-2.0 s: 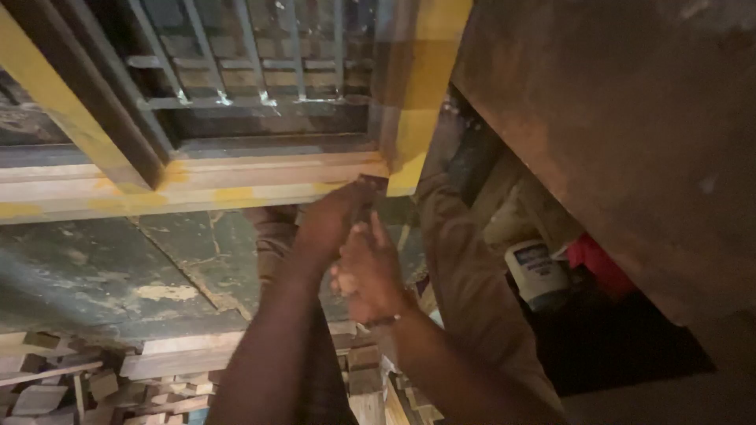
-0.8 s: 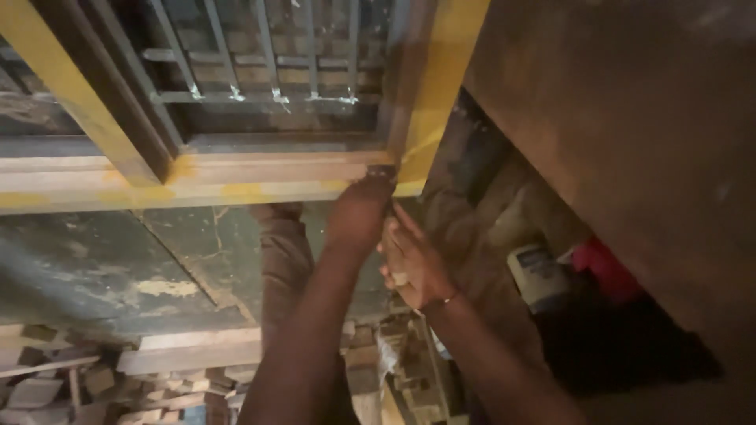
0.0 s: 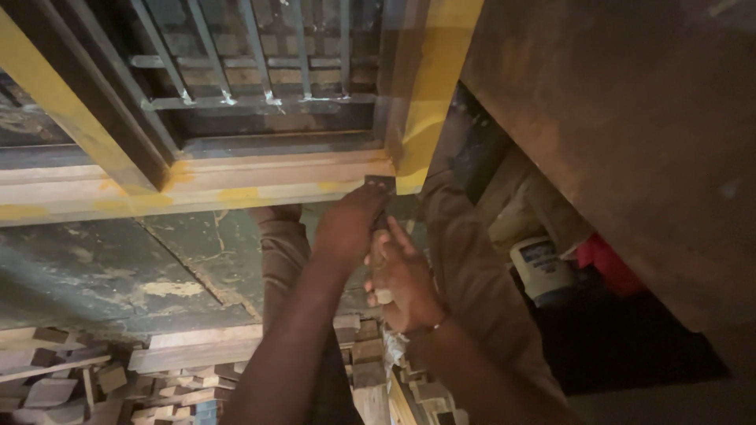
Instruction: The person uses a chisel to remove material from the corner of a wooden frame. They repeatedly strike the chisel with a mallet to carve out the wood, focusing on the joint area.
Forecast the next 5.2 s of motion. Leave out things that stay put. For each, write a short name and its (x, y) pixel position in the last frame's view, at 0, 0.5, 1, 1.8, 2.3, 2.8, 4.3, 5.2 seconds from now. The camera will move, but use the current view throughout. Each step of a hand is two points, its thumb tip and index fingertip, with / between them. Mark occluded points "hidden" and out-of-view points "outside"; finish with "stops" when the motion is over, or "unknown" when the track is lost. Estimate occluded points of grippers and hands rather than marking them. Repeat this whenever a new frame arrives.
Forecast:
wide chisel with wooden handle: (380, 236) (390, 233) (381, 226) (385, 211) (380, 224) (378, 223) (371, 222) (382, 226)
left hand: (375, 216)/(386, 193) (380, 213)/(386, 193) (375, 206)/(387, 180) (375, 198)/(377, 187) (375, 200)/(381, 179) (372, 200)/(378, 181) (364, 206)/(369, 185) (371, 181)/(372, 162)
right hand: (389, 250)/(388, 221) (401, 234)/(399, 215) (383, 236)/(386, 212) (392, 217)/(386, 197) (388, 229)/(390, 209) (385, 227)/(385, 208) (382, 228)/(383, 209) (396, 209)/(392, 192)

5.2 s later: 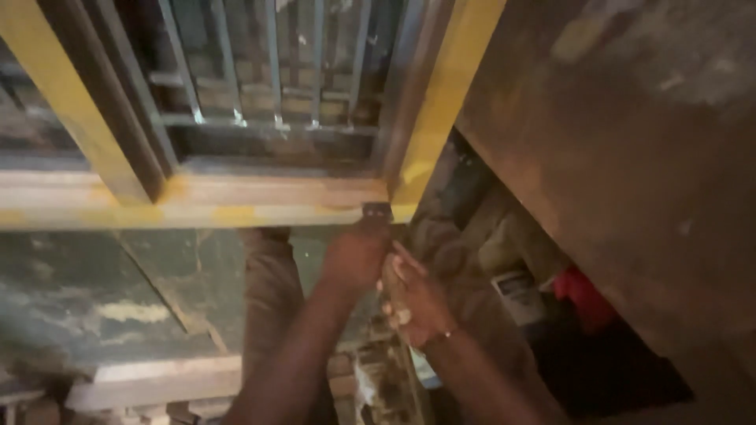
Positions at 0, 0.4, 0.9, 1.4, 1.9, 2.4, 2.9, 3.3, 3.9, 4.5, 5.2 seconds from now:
wide chisel with wooden handle: (389, 261) (390, 242) (365, 249) (321, 222) (328, 220) (321, 207) (331, 216) (360, 198) (333, 214) (327, 217) (369, 207)
left hand: (383, 218)/(385, 200) (388, 225)/(383, 202) (362, 277)/(336, 246) (295, 240)/(286, 211) (308, 239)/(299, 212) (324, 223)/(307, 203) (313, 226)/(292, 213) (364, 198)/(347, 184) (319, 227)/(299, 208) (312, 231)/(294, 213) (375, 202)/(356, 190)
right hand: (403, 245)/(395, 230) (409, 236)/(387, 233) (388, 275)/(394, 239) (347, 235)/(358, 208) (344, 233)/(360, 204) (332, 239)/(343, 211) (351, 224)/(359, 198) (356, 221)/(363, 191) (353, 228)/(361, 198) (347, 227)/(355, 202) (363, 228)/(373, 198)

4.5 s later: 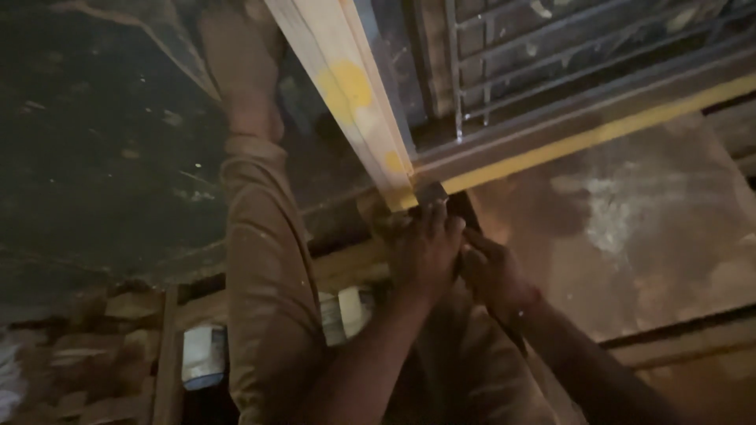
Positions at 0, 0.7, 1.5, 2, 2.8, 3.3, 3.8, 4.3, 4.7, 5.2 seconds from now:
wide chisel with wooden handle: (458, 240) (459, 244) (455, 250) (455, 235) (464, 242) (443, 233) (442, 233) (444, 232) (458, 235) (447, 239)
left hand: (458, 247)/(453, 225) (455, 240)/(456, 226) (452, 255)/(451, 229) (452, 248)/(447, 222) (464, 252)/(457, 226) (441, 241)/(438, 207) (440, 242)/(431, 203) (439, 231)/(440, 215) (451, 237)/(451, 217) (438, 224)/(436, 219)
right hand: (466, 256)/(456, 235) (460, 259)/(458, 238) (448, 259)/(438, 243) (457, 254)/(451, 231) (466, 261)/(461, 231) (454, 254)/(450, 256) (440, 253)/(434, 232) (442, 244)/(438, 224) (456, 251)/(454, 225) (440, 243)/(436, 218)

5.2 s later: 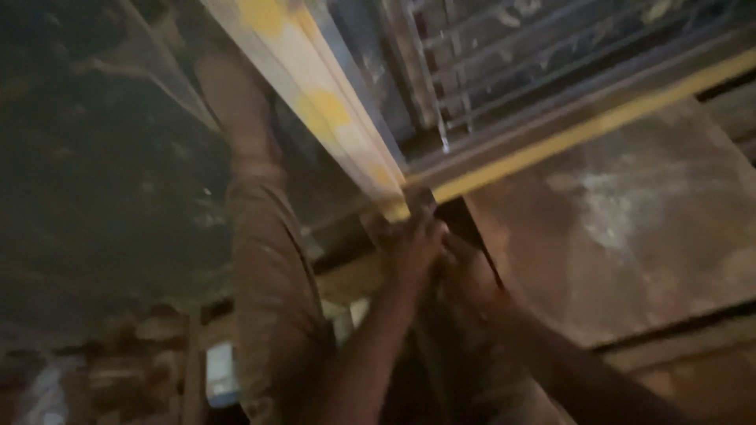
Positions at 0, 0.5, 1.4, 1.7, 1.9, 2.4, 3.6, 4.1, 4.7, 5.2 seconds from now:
wide chisel with wooden handle: (442, 241) (420, 231) (354, 177) (368, 164) (368, 165) (379, 170) (388, 173) (375, 177) (367, 170) (375, 178)
left hand: (434, 227)/(431, 222) (418, 234)/(420, 222) (370, 194)/(361, 183) (375, 183)/(380, 174) (375, 185)/(376, 176) (387, 188)/(391, 181) (392, 192)/(400, 180) (386, 197)/(389, 186) (374, 187)/(371, 177) (386, 193)/(387, 184)
right hand: (433, 245)/(429, 220) (427, 252)/(423, 232) (449, 213)/(457, 202) (453, 203)/(465, 199) (451, 200)/(462, 196) (452, 202)/(465, 197) (456, 205)/(466, 197) (452, 199)/(461, 194) (452, 200)/(462, 194) (443, 197)/(455, 194)

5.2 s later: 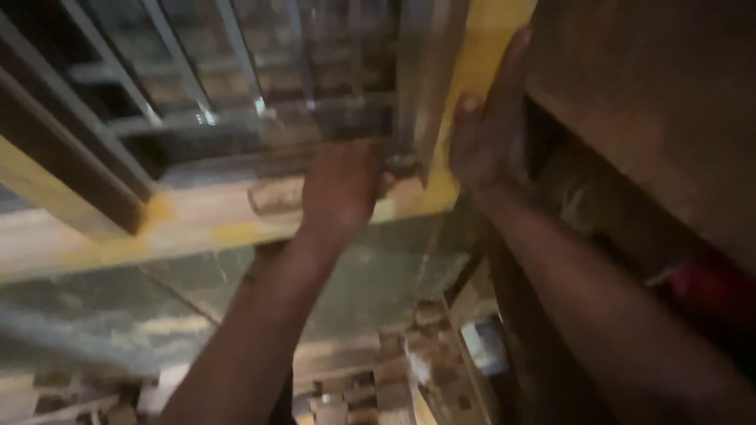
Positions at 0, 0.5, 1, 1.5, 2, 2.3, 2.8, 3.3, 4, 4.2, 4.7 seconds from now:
wide chisel with wooden handle: (335, 182) (303, 203) (332, 178) (268, 279) (389, 298) (426, 291) (431, 280) (443, 280) (424, 257) (442, 264) (437, 256)
left hand: (374, 179)/(371, 162) (369, 188)/(371, 154) (372, 181)/(367, 165) (289, 249)/(274, 250) (386, 258)/(370, 265) (424, 236)/(415, 252) (425, 231)/(418, 231) (428, 215)/(422, 224) (411, 224)/(421, 244) (428, 210)/(424, 226) (423, 214)/(426, 230)
right hand: (461, 105)/(515, 49) (462, 100)/(516, 39) (462, 105)/(514, 44) (416, 161)/(432, 108) (406, 330)/(399, 297) (442, 321)/(437, 279) (450, 305)/(440, 267) (461, 279)/(448, 248) (444, 304)/(440, 258) (460, 287)/(449, 252) (454, 284)/(445, 255)

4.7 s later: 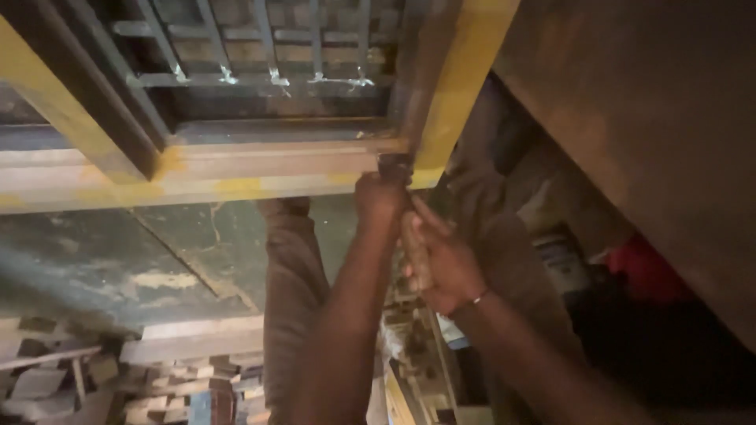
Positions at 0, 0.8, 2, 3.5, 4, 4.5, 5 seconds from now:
wide chisel with wooden handle: (409, 221) (405, 190) (312, 180) (311, 159) (284, 152) (315, 155) (333, 148)
left hand: (400, 185)/(402, 202) (395, 155)/(411, 166) (317, 193)/(299, 163) (326, 170)/(303, 126) (306, 162)/(285, 125) (292, 166)/(280, 140) (325, 143)/(306, 127)
right hand: (419, 240)/(415, 218) (405, 220)/(409, 184) (313, 199)/(326, 189) (298, 183)/(308, 149) (273, 173)/(270, 145) (335, 164)/(342, 144) (332, 159)/(344, 133)

